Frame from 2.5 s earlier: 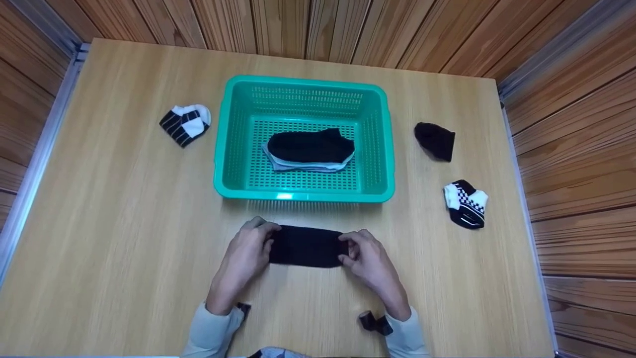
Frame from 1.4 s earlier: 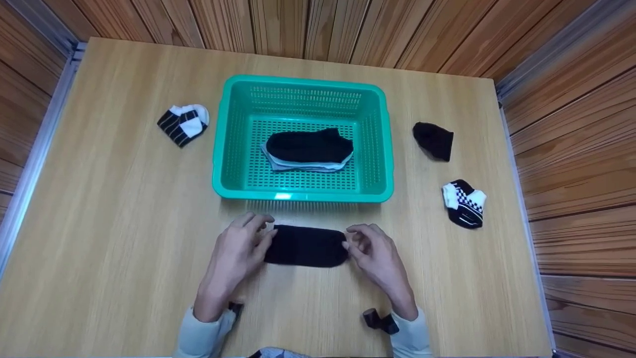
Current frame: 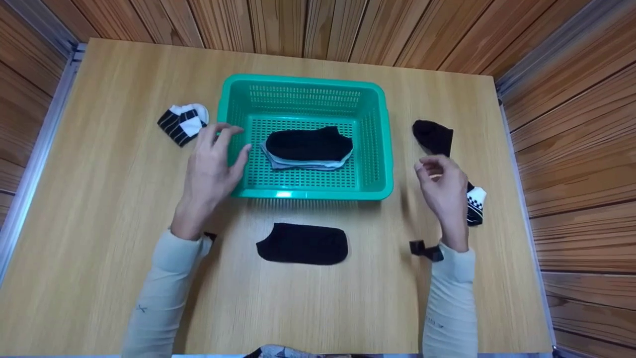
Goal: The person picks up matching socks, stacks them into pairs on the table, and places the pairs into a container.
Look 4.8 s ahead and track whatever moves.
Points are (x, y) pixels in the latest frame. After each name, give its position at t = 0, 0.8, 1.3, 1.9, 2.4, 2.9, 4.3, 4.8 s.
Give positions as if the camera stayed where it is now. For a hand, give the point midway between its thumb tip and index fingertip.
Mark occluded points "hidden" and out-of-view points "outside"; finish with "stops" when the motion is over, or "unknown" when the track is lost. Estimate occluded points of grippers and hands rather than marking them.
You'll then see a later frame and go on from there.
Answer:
black ankle sock: (433, 137) (427, 131) (429, 132) (427, 136) (425, 142) (427, 138) (380, 196) (344, 221)
left hand: (250, 139) (250, 118) (243, 116) (243, 117) (244, 116) (243, 117) (243, 116) (267, 154)
right hand: (423, 165) (434, 134) (437, 137) (437, 142) (435, 148) (436, 146) (389, 204) (358, 228)

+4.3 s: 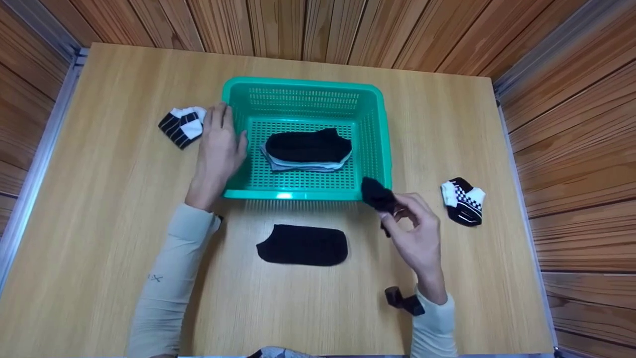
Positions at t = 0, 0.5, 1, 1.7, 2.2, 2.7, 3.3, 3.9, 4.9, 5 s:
black ankle sock: (379, 197) (343, 221) (318, 240) (310, 243) (317, 243) (327, 245) (324, 248) (329, 260) (309, 263) (310, 263)
left hand: (243, 119) (267, 155) (314, 238) (308, 239) (307, 238) (300, 241) (295, 236) (327, 247) (312, 240) (309, 240)
right hand: (388, 205) (357, 229) (333, 243) (323, 248) (340, 238) (367, 232) (364, 236) (333, 244) (323, 249) (323, 250)

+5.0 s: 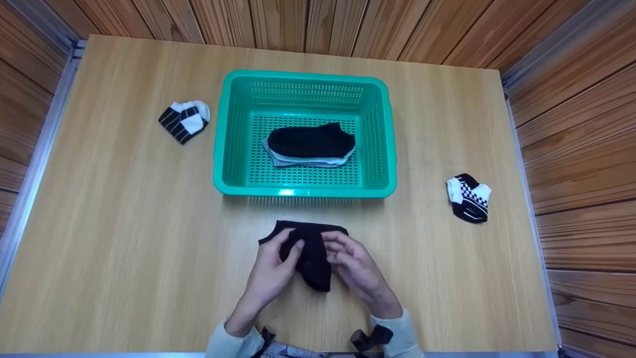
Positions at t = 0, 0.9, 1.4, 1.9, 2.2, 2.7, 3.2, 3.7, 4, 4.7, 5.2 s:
black ankle sock: (301, 227) hidden hidden hidden hidden hidden (309, 228) (312, 226) (314, 222) hidden hidden
black ankle sock: (313, 261) (314, 245) (311, 244) (311, 243) (310, 244) (311, 246) (313, 245) (316, 244) (316, 241) (318, 220) (324, 192)
left hand: (312, 238) (288, 234) (282, 234) (279, 230) (281, 234) (285, 237) (289, 233) (289, 232) (289, 228) (294, 207) (293, 181)
right hand: (325, 248) (349, 241) (348, 233) (350, 231) (351, 239) (353, 247) (351, 238) (356, 239) (358, 233) (360, 211) (370, 186)

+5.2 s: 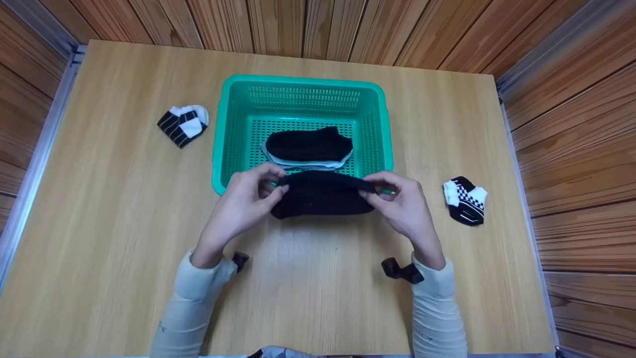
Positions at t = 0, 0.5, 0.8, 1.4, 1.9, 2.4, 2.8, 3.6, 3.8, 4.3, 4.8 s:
black ankle sock: (322, 195) (322, 166) (320, 147) (311, 134) (307, 143) stops
left hand: (291, 184) (295, 151) (294, 132) (284, 122) (283, 133) (285, 138) (284, 141) (284, 133) (284, 129) (280, 102) (239, 84)
right hand: (368, 189) (368, 156) (364, 137) (350, 126) (343, 136) (342, 139) (342, 141) (342, 132) (345, 128) (362, 114) (382, 117)

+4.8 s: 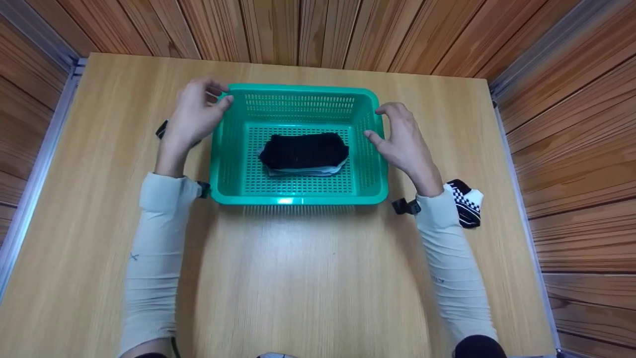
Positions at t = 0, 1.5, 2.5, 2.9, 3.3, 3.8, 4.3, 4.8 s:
black and white striped sock: (162, 130) (188, 130) (185, 142) (187, 148) (208, 158) (248, 184) (291, 212) (298, 227)
left hand: (234, 94) (193, 134) (191, 143) (196, 149) (216, 160) (253, 182) (294, 213) (311, 234)
right hand: (375, 123) (376, 133) (377, 132) (376, 132) (380, 141) (352, 176) (329, 215) (314, 231)

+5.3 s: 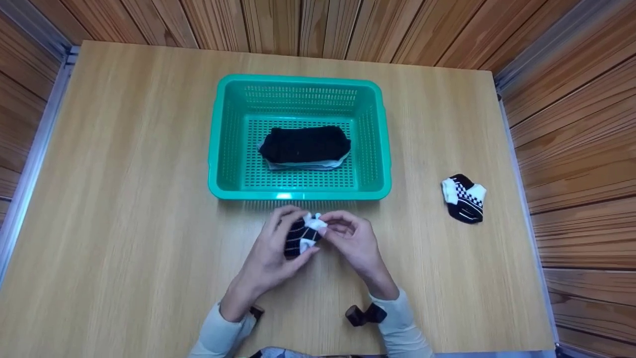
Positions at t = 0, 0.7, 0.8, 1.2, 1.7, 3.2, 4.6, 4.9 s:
black and white striped sock: (303, 235) (312, 244) stops
left hand: (316, 231) (315, 231) (315, 234) (305, 232) (290, 236) (281, 248) (268, 204) (259, 181)
right hand: (326, 225) (321, 227) (319, 231) (330, 226) (355, 224) (346, 240) (390, 211) (417, 201)

